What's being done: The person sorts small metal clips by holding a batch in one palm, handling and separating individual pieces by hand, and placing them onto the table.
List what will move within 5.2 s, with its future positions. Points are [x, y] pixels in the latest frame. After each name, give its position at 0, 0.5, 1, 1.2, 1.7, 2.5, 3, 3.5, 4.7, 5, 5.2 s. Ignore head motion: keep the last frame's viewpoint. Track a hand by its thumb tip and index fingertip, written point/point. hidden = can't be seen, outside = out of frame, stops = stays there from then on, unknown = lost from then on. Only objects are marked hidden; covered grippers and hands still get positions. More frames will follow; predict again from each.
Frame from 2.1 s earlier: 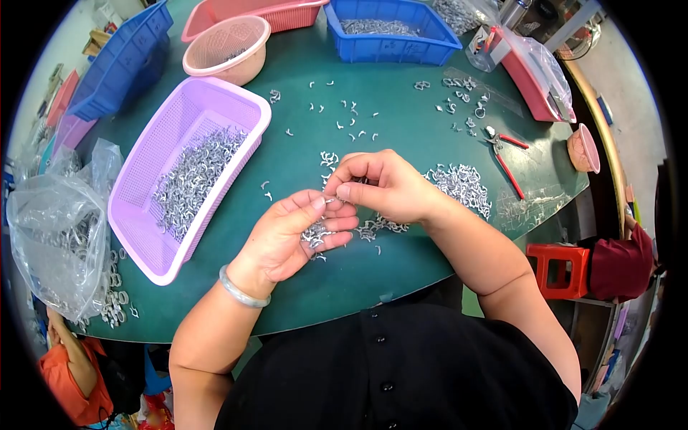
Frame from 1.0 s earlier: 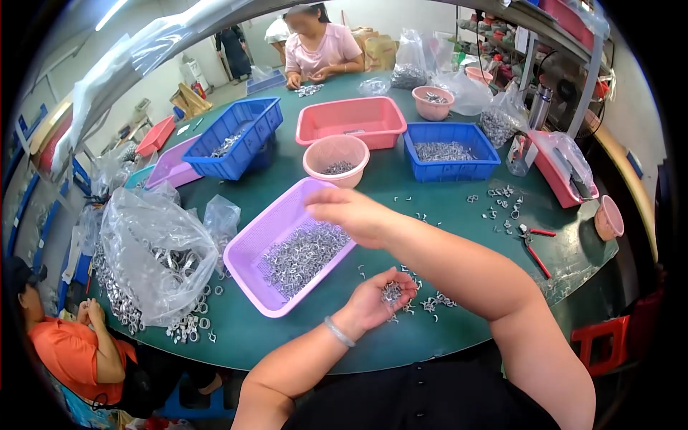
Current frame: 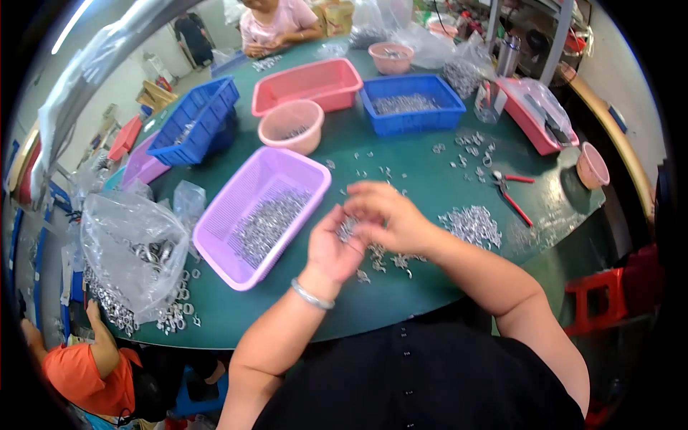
handful of small metal clips: [346, 228] [360, 222] [355, 233] [364, 238] [366, 241] [364, 234] [368, 233] [367, 233] [370, 239] [373, 240] [376, 244]
left hand: [337, 207]/[357, 200] [347, 202]/[368, 192] [348, 207]/[362, 211] [365, 212]/[375, 223] [371, 219]/[375, 224] [350, 208]/[380, 207] [344, 209]/[380, 206] [344, 209]/[380, 207] [364, 212]/[387, 217] [360, 211]/[391, 216] [362, 214]/[394, 223]
right hand: [361, 228]/[352, 208] [381, 218]/[381, 223] [381, 206]/[381, 207] [382, 219]/[381, 217] [386, 219]/[380, 216] [466, 212]/[470, 210] [394, 227]/[387, 221] [390, 231]/[389, 225] [400, 208]/[396, 207] [395, 224]/[386, 218] [392, 233]/[380, 227]

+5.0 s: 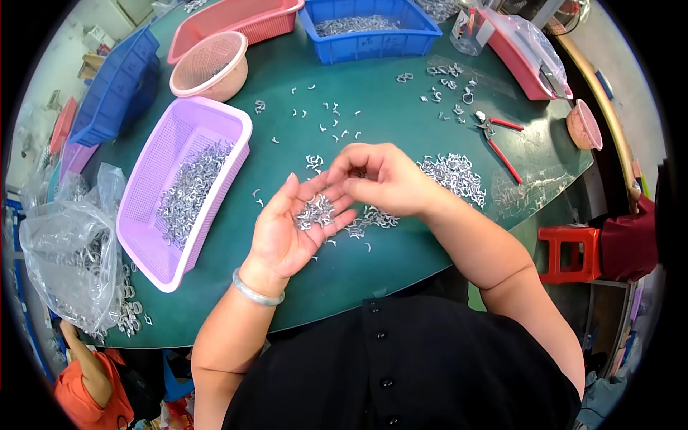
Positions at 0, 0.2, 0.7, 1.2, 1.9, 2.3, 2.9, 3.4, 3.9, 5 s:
left hand: [292, 172]/[339, 175] [296, 176]/[343, 184] [302, 179]/[339, 188] [321, 193]/[328, 192] [293, 174]/[340, 176] [293, 176]/[337, 179] [320, 190]/[336, 194] [309, 182]/[339, 191] [295, 177]/[336, 180] [314, 190]/[330, 192]
right hand: [344, 188]/[330, 181] [341, 199]/[322, 193] [344, 195]/[339, 189] [341, 196]/[337, 183] [341, 203]/[333, 197] [338, 198]/[334, 197] [336, 181]/[335, 190] [336, 183]/[336, 188] [338, 205]/[333, 200] [340, 184]/[330, 185]

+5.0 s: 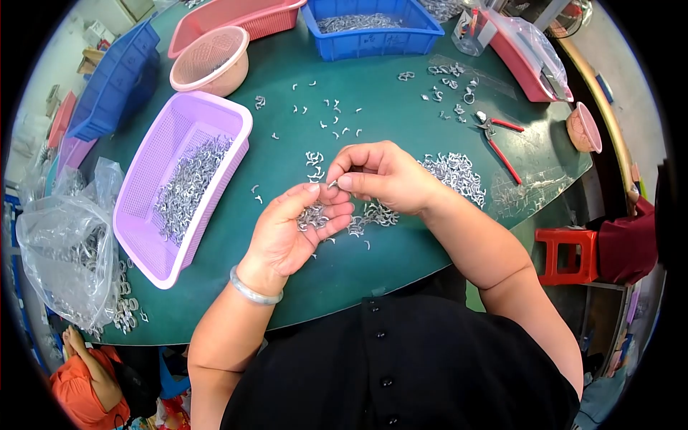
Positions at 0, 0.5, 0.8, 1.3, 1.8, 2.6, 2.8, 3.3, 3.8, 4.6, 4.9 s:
left hand: [314, 187]/[331, 188] [300, 179]/[326, 187] [291, 173]/[327, 173] [293, 173]/[327, 173] [294, 174]/[328, 175] [291, 176]/[328, 172] [297, 177]/[331, 174] [305, 179]/[325, 190] [316, 184]/[325, 192] [289, 170]/[333, 175] [291, 173]/[338, 178]
right hand: [341, 181]/[331, 181] [350, 171]/[341, 171] [344, 191]/[335, 185] [336, 204]/[336, 202] [349, 175]/[342, 178] [335, 218]/[332, 210] [338, 213]/[338, 210] [339, 184]/[336, 183] [340, 189]/[331, 185] [353, 155]/[350, 156] [340, 195]/[330, 190]

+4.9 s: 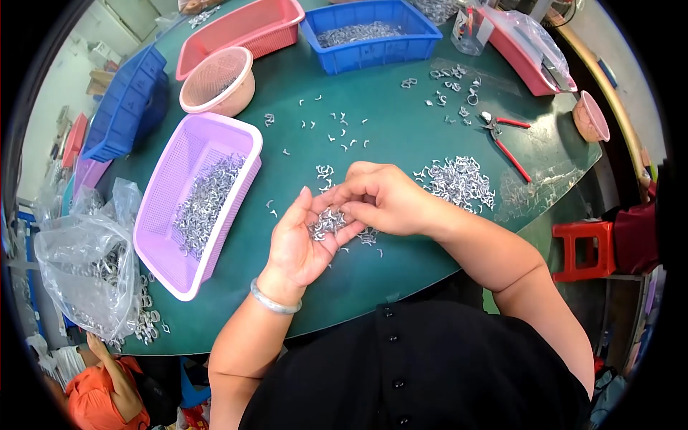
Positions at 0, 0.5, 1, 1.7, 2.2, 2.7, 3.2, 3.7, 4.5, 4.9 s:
small curved metal clip: hidden [346, 195] [353, 183] [359, 184] hidden hidden hidden hidden hidden hidden
right hand: [349, 207]/[339, 202] [353, 194]/[343, 189] [360, 177]/[351, 177] [360, 170]/[353, 174] [370, 169]/[355, 166] [353, 213]/[341, 207] [356, 213]/[342, 208] [351, 206]/[347, 202] [351, 199]/[344, 198] [353, 200]/[346, 198]

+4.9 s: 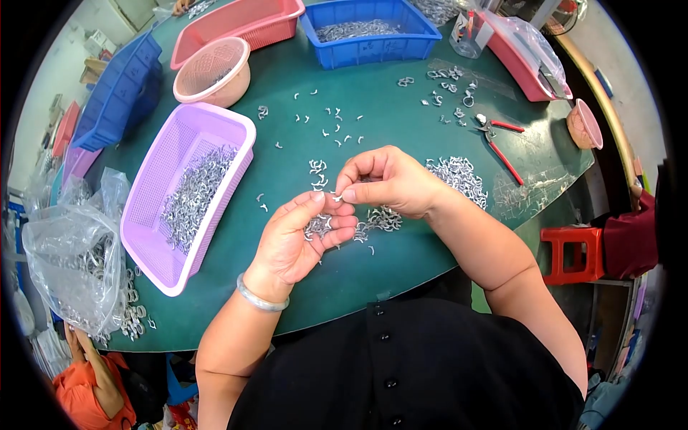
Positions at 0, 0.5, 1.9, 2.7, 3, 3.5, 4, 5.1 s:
left hand: [315, 192]/[336, 200] [295, 180]/[341, 177] [328, 198]/[342, 205] [292, 179]/[337, 182] [292, 180]/[341, 182] [300, 181]/[345, 184] [319, 192]/[343, 193] [300, 181]/[337, 181]
right hand: [348, 196]/[340, 194] [443, 174]/[434, 166] [350, 203]/[341, 195] [365, 169]/[359, 171] [349, 200]/[345, 195] [344, 208]/[341, 207] [346, 199]/[343, 203] [359, 192]/[356, 187]

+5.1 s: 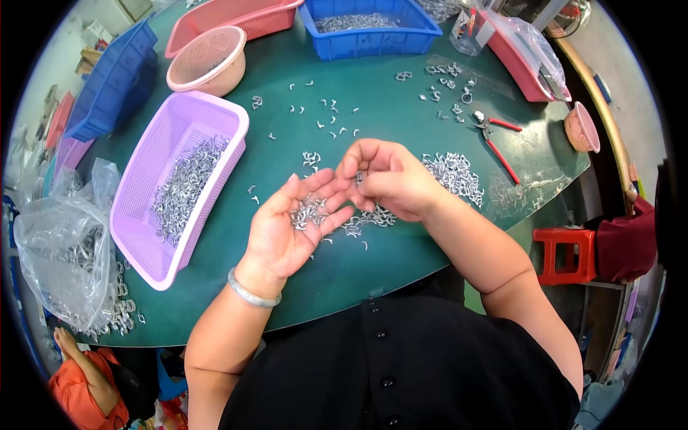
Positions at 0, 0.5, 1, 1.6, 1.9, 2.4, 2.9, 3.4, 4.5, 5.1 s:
handful of small metal clips: [307, 212] [314, 213] [317, 227] [317, 223] [307, 211] [310, 214] stops
small curved metal clip: hidden hidden hidden hidden hidden hidden [326, 193] [337, 187] [347, 187] hidden
left hand: [293, 173]/[332, 173] [295, 177]/[335, 176] [325, 195]/[336, 199] [320, 187]/[340, 192] [291, 172]/[335, 174] [302, 177]/[339, 182] [313, 186]/[334, 190] [308, 178]/[342, 185] [302, 175]/[346, 186] [290, 170]/[340, 174]
right hand: [354, 185]/[351, 179] [343, 204]/[335, 201] [345, 197]/[343, 193] [344, 192]/[339, 187] [352, 192]/[345, 184] [342, 206]/[340, 202] [342, 199]/[340, 192] [341, 187]/[340, 182] [353, 181]/[346, 181] [401, 164]/[400, 161]

